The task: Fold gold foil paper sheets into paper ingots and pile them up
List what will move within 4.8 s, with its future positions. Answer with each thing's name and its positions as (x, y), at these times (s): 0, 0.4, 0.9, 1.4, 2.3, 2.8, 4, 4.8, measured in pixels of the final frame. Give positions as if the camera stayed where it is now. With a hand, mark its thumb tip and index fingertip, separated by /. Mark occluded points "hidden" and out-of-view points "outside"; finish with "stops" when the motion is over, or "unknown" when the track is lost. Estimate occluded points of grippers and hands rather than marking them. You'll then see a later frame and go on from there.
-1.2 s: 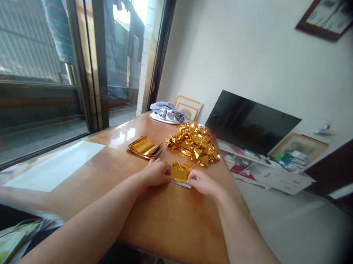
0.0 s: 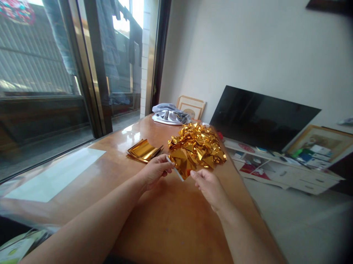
gold foil paper sheet with white back: (181, 165) (183, 165) (188, 161) (185, 169) (185, 168) (185, 178) (186, 176) (184, 185)
left hand: (176, 165)/(171, 165) (178, 168)/(175, 165) (177, 171)/(177, 165) (172, 161)/(175, 162) (169, 174)/(172, 173) (174, 181)/(178, 181) (176, 180)/(180, 180) (170, 181)/(176, 185)
right hand: (193, 171)/(198, 183) (189, 177)/(192, 179) (191, 174)/(193, 175) (192, 173)/(192, 168) (193, 177)/(190, 171) unknown

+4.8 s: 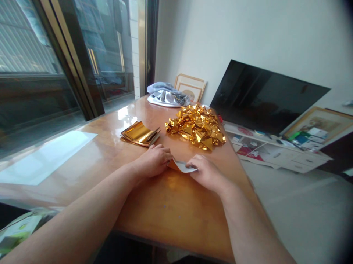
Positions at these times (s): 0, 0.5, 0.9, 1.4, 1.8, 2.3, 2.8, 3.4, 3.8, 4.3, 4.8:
gold foil paper sheet with white back: (181, 166) (180, 164) (182, 166) (183, 156) (184, 153) (182, 153) (180, 155) (180, 156) (183, 156) stops
left hand: (167, 163)/(172, 167) (168, 167)/(170, 167) (168, 167)/(172, 168) (172, 164)/(172, 164) (174, 155)/(173, 157) (173, 156)/(171, 147) (172, 158)/(173, 148) (172, 158)/(174, 152) (177, 159)/(181, 158) (179, 165)/(184, 166) (176, 163)/(184, 165)
right hand: (192, 171)/(187, 170) (189, 171)/(184, 166) (187, 172)/(182, 167) (187, 166)/(185, 163) (187, 162)/(188, 160) (187, 161)/(192, 158) (187, 162)/(193, 154) (187, 162)/(192, 156) (187, 162)/(193, 158) (199, 160)/(196, 155) (188, 171)/(180, 165)

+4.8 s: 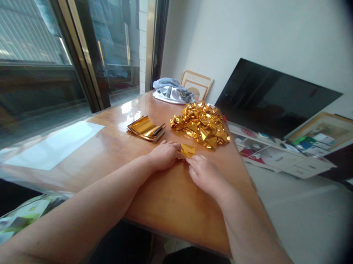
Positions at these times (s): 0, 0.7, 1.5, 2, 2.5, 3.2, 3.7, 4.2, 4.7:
gold foil paper sheet with white back: (188, 151) (183, 151) (183, 151) (184, 152) (185, 151) (184, 152) (185, 152) (186, 150) (190, 161)
left hand: (180, 159)/(187, 161) (175, 154)/(177, 158) (176, 155)/(176, 157) (175, 155)/(176, 158) (172, 155)/(175, 158) (172, 155)/(176, 158) (176, 157)/(176, 158) (180, 149)/(178, 152) (177, 134)/(179, 146)
right hand: (192, 167)/(184, 161) (189, 170)/(183, 163) (186, 170)/(179, 160) (197, 170)/(189, 164) (200, 166)/(197, 170) (195, 163)/(194, 164) (196, 160)/(196, 164) (196, 155)/(195, 159) (201, 151)/(200, 155)

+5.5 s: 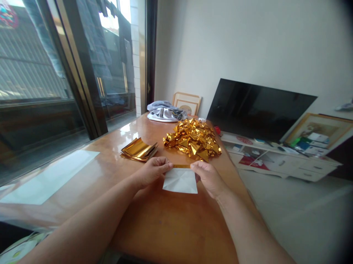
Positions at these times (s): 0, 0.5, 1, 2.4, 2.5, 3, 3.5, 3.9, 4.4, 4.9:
gold foil paper sheet with white back: (180, 179) (179, 185) (180, 187) (180, 190) (180, 190) (180, 189) (181, 188) (181, 184) (183, 179) (184, 180)
left hand: (174, 165)/(169, 172) (172, 173)/(172, 170) (170, 176)/(174, 179) (174, 182)/(174, 186) (174, 182)/(174, 186) (173, 184)/(176, 185) (174, 186)/(171, 189) (177, 182)/(171, 189) (179, 175)/(170, 185) (179, 178)/(171, 183)
right hand: (191, 165)/(191, 172) (189, 174)/(191, 179) (190, 176)/(191, 182) (191, 182)/(186, 183) (191, 182)/(186, 183) (194, 209)/(190, 189) (193, 206)/(186, 187) (189, 195)/(186, 193) (188, 181)/(191, 188) (188, 179)/(190, 186)

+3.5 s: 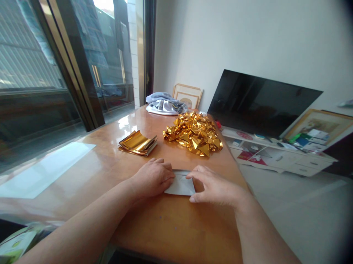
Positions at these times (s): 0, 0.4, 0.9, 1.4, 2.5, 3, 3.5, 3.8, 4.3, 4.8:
gold foil paper sheet with white back: (181, 183) (181, 179) (183, 174) (184, 174) (182, 174) (179, 174) (181, 175) (180, 174) (178, 174) (177, 175)
left hand: (174, 180)/(171, 184) (177, 177)/(171, 183) (179, 170)/(170, 179) (179, 173)/(171, 178) (175, 171)/(171, 171) (176, 171)/(172, 173) (177, 171)/(172, 175) (176, 171)/(172, 175) (169, 173)/(170, 172) (168, 174)/(168, 172)
right hand: (193, 201)/(187, 181) (189, 190)/(186, 187) (188, 176)/(191, 182) (189, 174)/(190, 181) (192, 172)/(196, 176) (180, 192)/(183, 183) (180, 195)/(183, 182) (180, 196)/(183, 178) stops

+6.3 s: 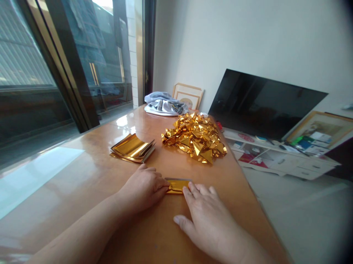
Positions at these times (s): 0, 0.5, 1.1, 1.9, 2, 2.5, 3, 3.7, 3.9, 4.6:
left hand: (170, 187)/(164, 193) (173, 188)/(168, 190) (174, 193)/(177, 197) (173, 193)/(182, 197) (172, 193)/(183, 197) (173, 194)/(183, 198) (169, 190)/(174, 195) (165, 188)/(168, 193) (165, 188)/(168, 192) (169, 188)/(168, 189)
right hand: (177, 217)/(184, 188) (172, 228)/(183, 189) (173, 240)/(183, 187) (186, 208)/(190, 183) (183, 208)/(183, 188) (195, 189)/(192, 193) (188, 191)/(188, 189) (174, 196)/(175, 195) (172, 195)/(172, 195) (172, 194)/(174, 191)

